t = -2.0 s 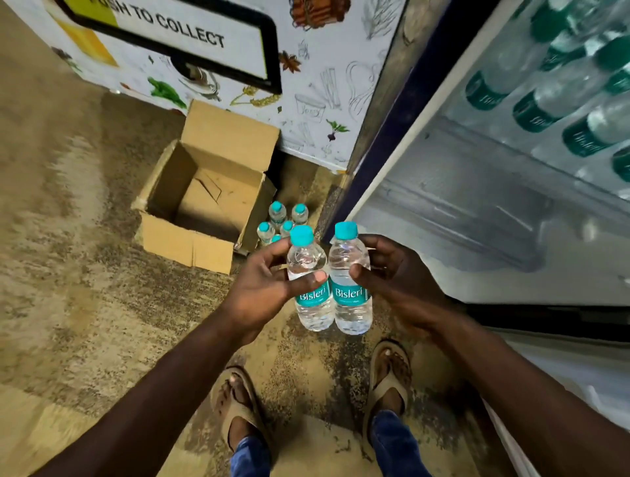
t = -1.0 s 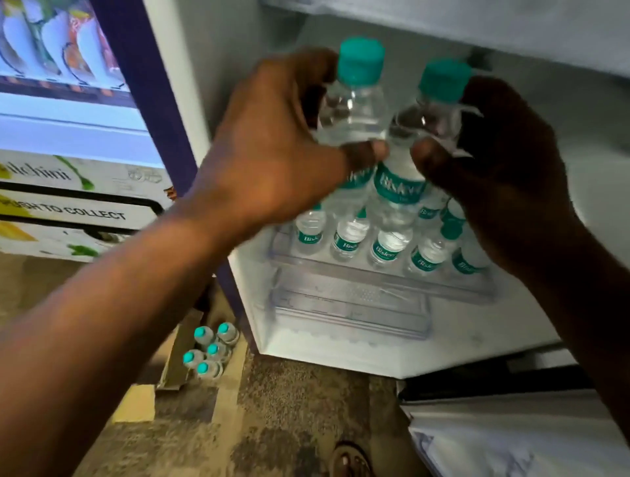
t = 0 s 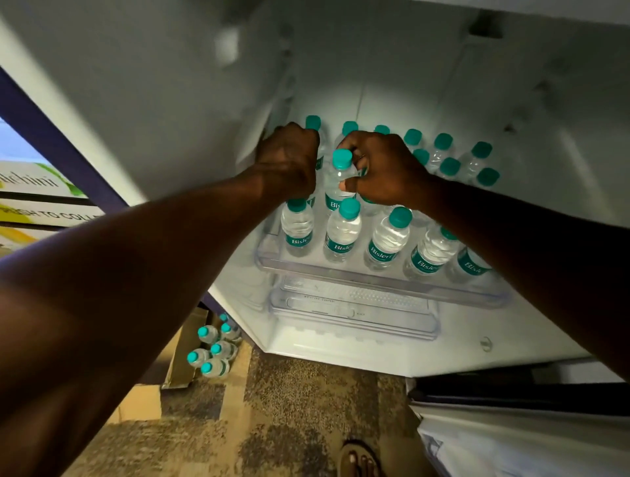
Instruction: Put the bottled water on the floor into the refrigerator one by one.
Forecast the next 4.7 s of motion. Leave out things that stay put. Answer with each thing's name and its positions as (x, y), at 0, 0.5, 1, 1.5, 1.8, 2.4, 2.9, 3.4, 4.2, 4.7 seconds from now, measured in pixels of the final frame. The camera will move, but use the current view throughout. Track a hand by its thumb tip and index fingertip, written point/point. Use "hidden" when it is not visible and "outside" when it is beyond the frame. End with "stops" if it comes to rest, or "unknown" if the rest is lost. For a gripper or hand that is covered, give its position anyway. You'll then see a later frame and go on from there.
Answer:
small water bottle with teal cap: (311, 195) (313, 195) (313, 168) (303, 178) stops
small water bottle with teal cap: (340, 182) (330, 196) stops
small water bottle with teal cap: (198, 358) (198, 358) (198, 358) (198, 358) (198, 358) (198, 358) (199, 371) (183, 403) (192, 461) (196, 473)
small water bottle with teal cap: (215, 369) (215, 369) (215, 369) (215, 369) (215, 369) (215, 369) (216, 374) (224, 399) (224, 441) (227, 459)
left hand: (311, 189)/(310, 148) (311, 195)/(309, 161) (319, 172)/(312, 138) (247, 367)/(247, 333) (192, 417)/(188, 390) (181, 386)/(184, 356) (193, 374)/(192, 354) (179, 392)/(175, 391) (178, 419)/(195, 422) (193, 451)/(195, 442)
right hand: (339, 184)/(341, 153) (331, 186)/(334, 167) (336, 170)/(341, 151) (255, 338)/(259, 316) (203, 393)/(208, 372) (203, 388)/(206, 360) (213, 378)/(213, 363) (216, 395)/(219, 382) (195, 410)/(211, 407) (190, 448)/(206, 433)

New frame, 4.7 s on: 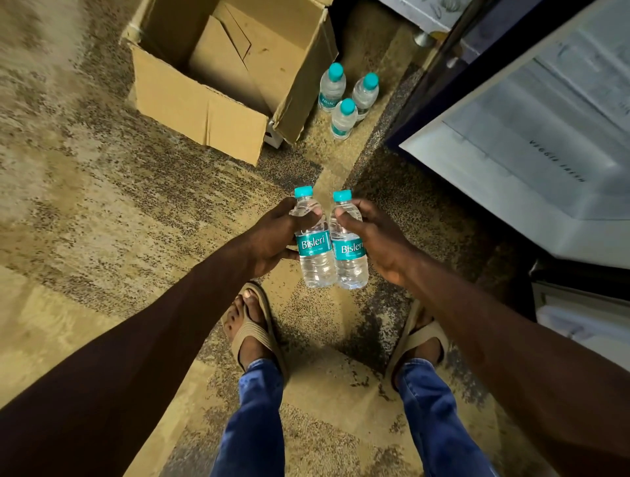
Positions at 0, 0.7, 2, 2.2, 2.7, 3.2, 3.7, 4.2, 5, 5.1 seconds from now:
small water bottle with teal cap: (313, 239) (340, 234) hidden hidden hidden hidden hidden outside hidden hidden
small water bottle with teal cap: (348, 242) (378, 234) hidden hidden hidden hidden hidden hidden hidden hidden
left hand: (321, 214)/(321, 205) (337, 183)/(351, 193) unknown
right hand: (330, 207)/(333, 202) (379, 185)/(365, 190) unknown

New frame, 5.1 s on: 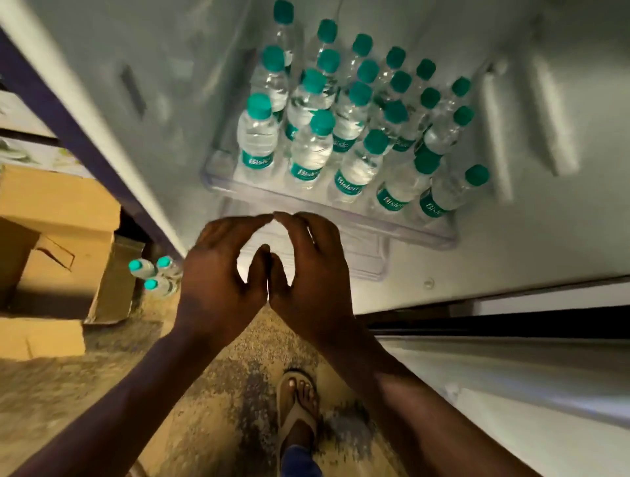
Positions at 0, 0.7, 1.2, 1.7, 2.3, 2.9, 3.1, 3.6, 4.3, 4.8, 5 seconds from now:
small water bottle with teal cap: (142, 269) (142, 269) (142, 269) (142, 269) (141, 271) (114, 287) (110, 291) (88, 295) (84, 302) (47, 307) (27, 322)
small water bottle with teal cap: (159, 286) (159, 286) (159, 286) (159, 286) (154, 287) (146, 302) (143, 301) (114, 300) (120, 306) (105, 302) (103, 305)
left hand: (261, 251)/(266, 220) (70, 376)/(73, 341) (67, 356)/(70, 328) (129, 291)/(129, 258) (131, 282)/(135, 258) (116, 285)/(105, 266) (108, 288)/(102, 273) (60, 289)/(81, 268) (66, 302)/(86, 275) outside/(29, 267) outside/(12, 275)
right hand: (278, 256)/(284, 216) (94, 363)/(110, 314) (95, 340)/(121, 305) (143, 303)/(155, 275) (147, 299)/(154, 280) (136, 308)/(141, 275) (126, 308)/(139, 274) (69, 305)/(108, 274) (85, 295)/(101, 275) (65, 282)/(66, 259) (48, 288)/(59, 253)

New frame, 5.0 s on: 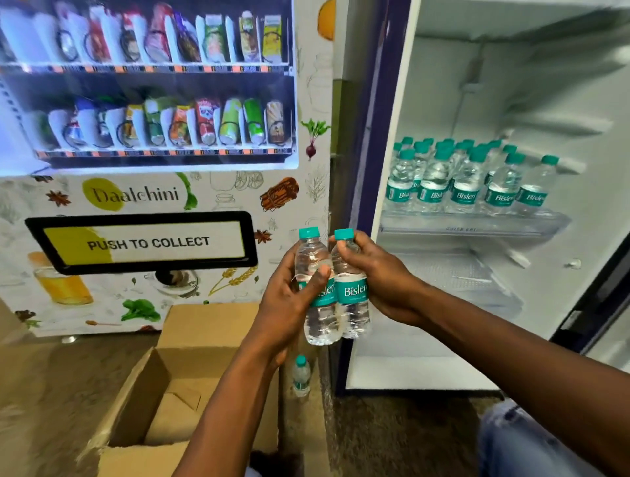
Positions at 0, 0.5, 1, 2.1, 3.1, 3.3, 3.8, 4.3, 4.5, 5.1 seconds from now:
small water bottle with teal cap: (317, 287) (397, 218) (476, 162) (494, 107) (488, 100) (493, 96) (551, 87) (565, 91) (566, 108) (524, 159)
small water bottle with teal cap: (351, 285) (437, 223) (523, 162) (521, 125) (498, 160) hidden hidden hidden hidden hidden
left hand: (322, 267)/(315, 244) (415, 205)/(402, 173) (493, 155)/(470, 120) (508, 103)/(492, 74) (498, 100)/(484, 71) (505, 93)/(491, 61) (561, 88)/(555, 48) (521, 111)/(512, 87) (489, 123)/(482, 107) (452, 136)/(448, 125)
right hand: (341, 244)/(333, 233) (441, 173)/(444, 161) (517, 114)/(506, 109) (515, 106)/(526, 94) (491, 148)/(503, 143) (508, 119)/(515, 116) (557, 58)/(546, 55) (567, 65)/(578, 55) (564, 89)/(579, 76) (519, 143)/(530, 136)

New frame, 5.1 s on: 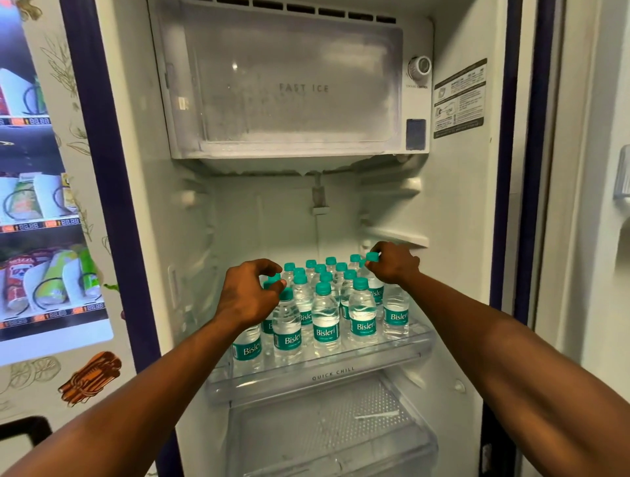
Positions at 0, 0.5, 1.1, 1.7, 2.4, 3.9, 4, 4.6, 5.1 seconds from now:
small water bottle with teal cap: hidden hidden outside outside outside outside outside (259, 329) (256, 244)
left hand: (281, 278)/(276, 266) (281, 280)/(275, 267) (261, 359)/(252, 326) outside outside outside outside (209, 285)/(163, 228) (219, 290)/(188, 234)
right hand: (364, 263)/(373, 253) (366, 266)/(373, 253) (269, 342)/(275, 307) outside outside outside outside (251, 288)/(276, 277) (252, 221)/(265, 216)

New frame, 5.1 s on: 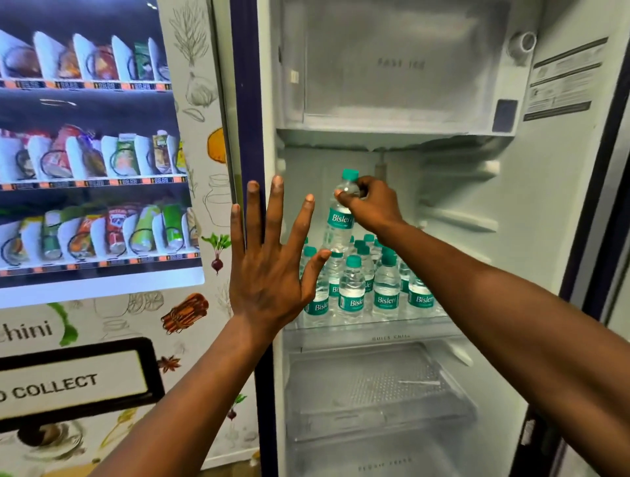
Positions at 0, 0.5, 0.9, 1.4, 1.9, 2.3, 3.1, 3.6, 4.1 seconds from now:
small water bottle with teal cap: (342, 211) (352, 206) (378, 226) (371, 241) (363, 212) (333, 209) (321, 246) (320, 253) hidden
left hand: (323, 246)/(303, 195) (324, 249)/(309, 197) (333, 262)/(318, 211) (334, 261)/(314, 211) (325, 257)/(308, 212) (330, 260)/(307, 216) stops
right hand: (337, 190)/(346, 187) (350, 184)/(362, 176) (372, 209)/(382, 199) (365, 222)/(374, 214) (359, 192)/(367, 182) (328, 191)/(337, 183) (312, 237)/(324, 231) (315, 248)/(325, 239) (313, 236)/(321, 227)

